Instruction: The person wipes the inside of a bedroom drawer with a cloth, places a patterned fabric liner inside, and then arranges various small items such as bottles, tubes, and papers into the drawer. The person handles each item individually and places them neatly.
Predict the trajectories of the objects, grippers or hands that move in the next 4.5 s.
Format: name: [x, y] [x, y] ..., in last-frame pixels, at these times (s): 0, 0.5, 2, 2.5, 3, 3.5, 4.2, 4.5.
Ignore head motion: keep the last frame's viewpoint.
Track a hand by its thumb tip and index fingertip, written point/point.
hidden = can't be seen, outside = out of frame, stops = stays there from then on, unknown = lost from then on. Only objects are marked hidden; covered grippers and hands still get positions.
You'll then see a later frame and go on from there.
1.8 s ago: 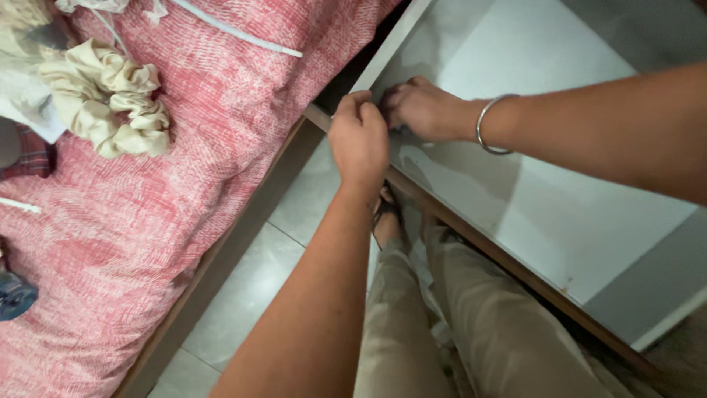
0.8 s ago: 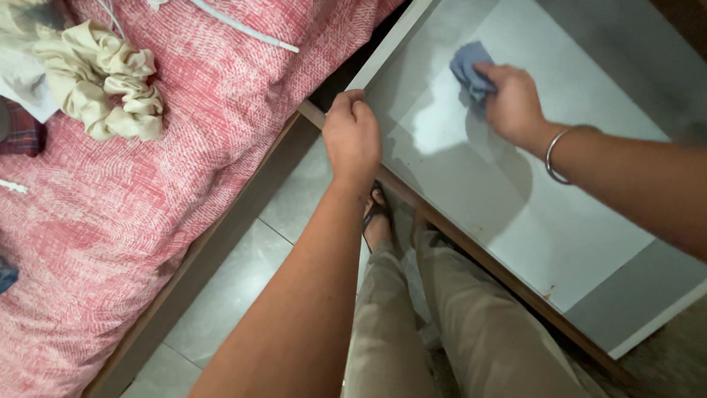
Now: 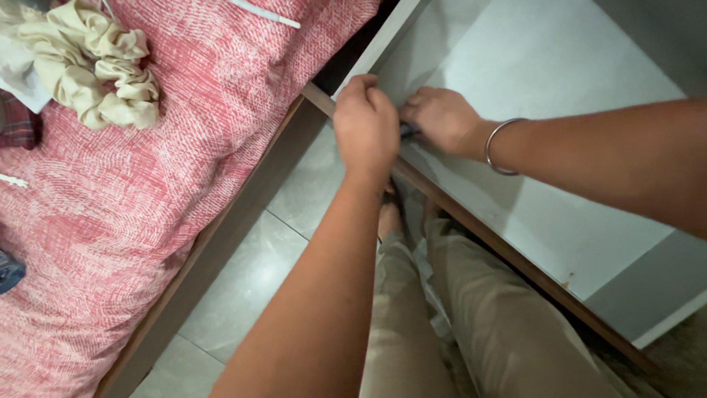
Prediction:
blue cleaning cloth: [408, 127] [481, 83] [217, 291] [279, 261] [486, 59] outside [416, 116] [442, 145]
left hand: [370, 87]/[371, 78] [368, 91]/[368, 82] [164, 326]/[184, 325] [239, 261]/[260, 250] [416, 70]/[413, 88] [441, 60]/[437, 64] [386, 79]/[386, 70] [384, 81]/[385, 71]
right hand: [418, 128]/[407, 120] [479, 100]/[487, 86] [221, 242]/[234, 252] [256, 246]/[266, 247] [500, 47]/[510, 27] [473, 12]/outside [435, 124]/[405, 114] [456, 156]/[419, 137]

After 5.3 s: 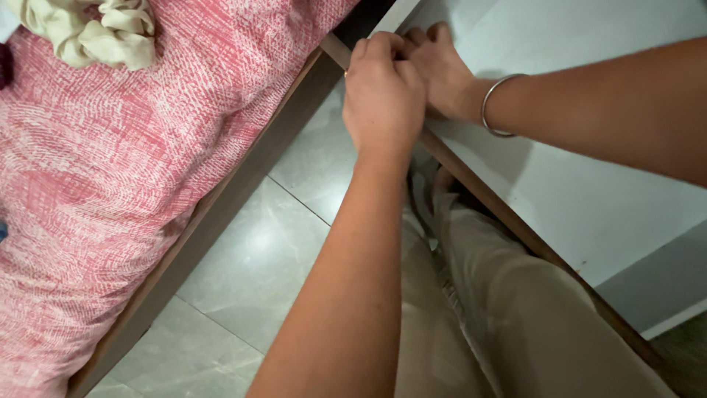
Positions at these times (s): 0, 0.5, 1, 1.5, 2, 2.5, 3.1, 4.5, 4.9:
blue cleaning cloth: [470, 134] [479, 133] [545, 105] [415, 43] [234, 232] outside hidden hidden hidden
left hand: [397, 62]/[400, 49] [395, 66]/[393, 46] [392, 65]/[390, 47] [368, 55]/[364, 35] [176, 226]/[203, 224] outside unknown
right hand: [407, 90]/[404, 71] [488, 150]/[474, 133] [545, 116]/[550, 103] [424, 54]/[422, 21] [248, 233]/[259, 199] outside/[135, 368] unknown

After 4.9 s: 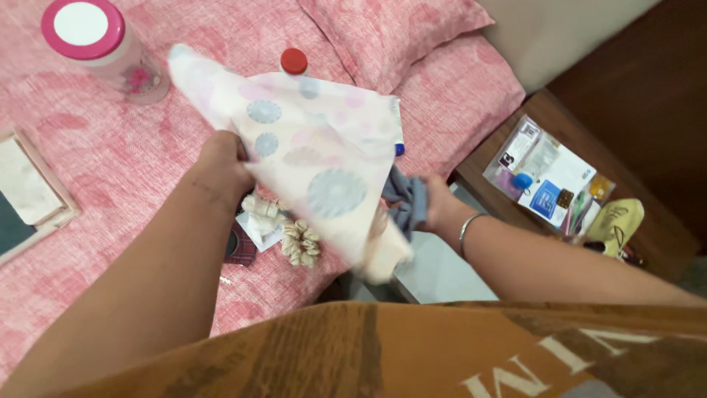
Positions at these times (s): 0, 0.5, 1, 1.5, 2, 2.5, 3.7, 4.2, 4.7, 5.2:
blue cleaning cloth: [405, 201] [548, 231] [679, 341] outside outside outside outside outside outside outside
cream liner with pink and grey circles: [309, 155] [450, 220] [699, 309] [587, 358] outside [525, 366] [532, 347] [507, 334] [499, 331] [513, 335]
left hand: [248, 136]/[263, 130] [362, 217]/[359, 208] [583, 248]/[570, 246] [501, 323]/[502, 316] [447, 361]/[447, 351] [436, 332]/[434, 327] [441, 308]/[436, 287] [441, 316]/[441, 293] [433, 317]/[436, 293] [421, 314]/[415, 309]
right hand: [410, 166]/[388, 183] [542, 188]/[521, 187] [655, 370]/[651, 322] outside outside outside outside outside outside outside/[565, 397]

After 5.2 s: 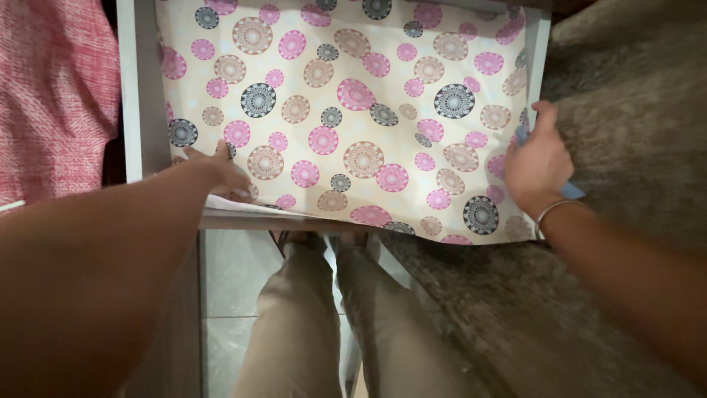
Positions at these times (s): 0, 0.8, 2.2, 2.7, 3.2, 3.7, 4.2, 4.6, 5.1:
blue cleaning cloth: [547, 166] [443, 155] [432, 237] [461, 168] [469, 128] [478, 144] [495, 66] [481, 69] [481, 54]
cream liner with pink and grey circles: [348, 116] [340, 97] [340, 113] [348, 104] [344, 93] [350, 95] [355, 81] [348, 79] [353, 76]
left hand: [244, 196]/[244, 186] [232, 194]/[207, 127] [267, 218]/[265, 213] [285, 210]/[253, 191] [289, 203]/[232, 169] [275, 197]/[213, 148] [291, 62]/outside [320, 52]/outside [307, 91]/[296, 4]
right hand: [512, 144]/[536, 106] [403, 183]/[383, 136] [384, 218]/[396, 225] [416, 154]/[449, 80] [428, 120]/[452, 41] [448, 114]/[471, 88] [477, 18]/[501, 24] [490, 34]/[506, 22] [495, 27]/outside

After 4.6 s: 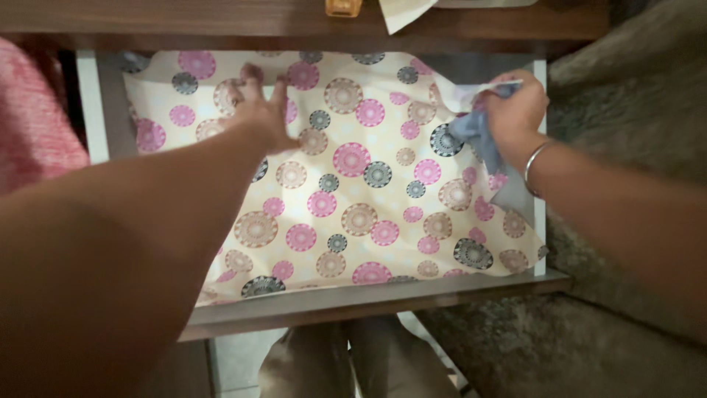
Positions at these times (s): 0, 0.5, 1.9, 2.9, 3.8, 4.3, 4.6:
blue cleaning cloth: [479, 133] [479, 121] [472, 222] [324, 229] [321, 251] [271, 317] [271, 317]
cream liner with pink and grey circles: [337, 168] [342, 164] [339, 174] [348, 184] [339, 188] [332, 185] [337, 177]
left hand: [303, 150]/[283, 71] [295, 190]/[271, 104] [278, 311]/[212, 232] [240, 308]/[194, 296] [238, 348]/[238, 331] [189, 346]/[156, 345] [117, 291]/[144, 306]
right hand: [484, 97]/[499, 83] [488, 89]/[549, 52] [474, 234]/[487, 193] [348, 226]/[340, 195] [341, 255]/[340, 219] [274, 306]/[267, 294] [291, 309]/[293, 307]

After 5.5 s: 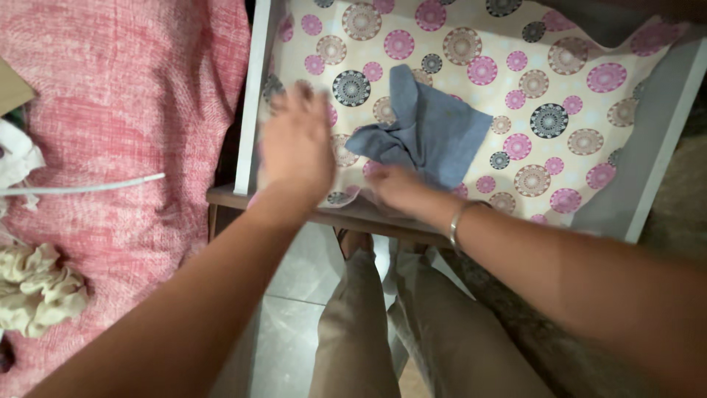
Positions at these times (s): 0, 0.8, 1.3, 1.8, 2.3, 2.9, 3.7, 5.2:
blue cleaning cloth: [425, 128] [425, 128] [425, 128] [482, 112] [359, 55] [532, 89] outside [581, 30]
cream liner with pink and grey circles: [447, 102] [434, 107] [421, 111] stops
left hand: [308, 139]/[316, 102] [345, 197]/[320, 120] [346, 190]/[338, 102] [344, 192]/[343, 101] [344, 190]/[345, 100] [345, 177]/[343, 85] [370, 150]/[363, 52] [375, 153]/[364, 55]
right hand: [365, 171]/[365, 188] [474, 207]/[558, 176] [396, 164]/[425, 123] [469, 143]/[497, 113] [359, 120]/[359, 85] [505, 108]/[550, 103] [437, 61]/[443, 35] [563, 86]/[579, 54]

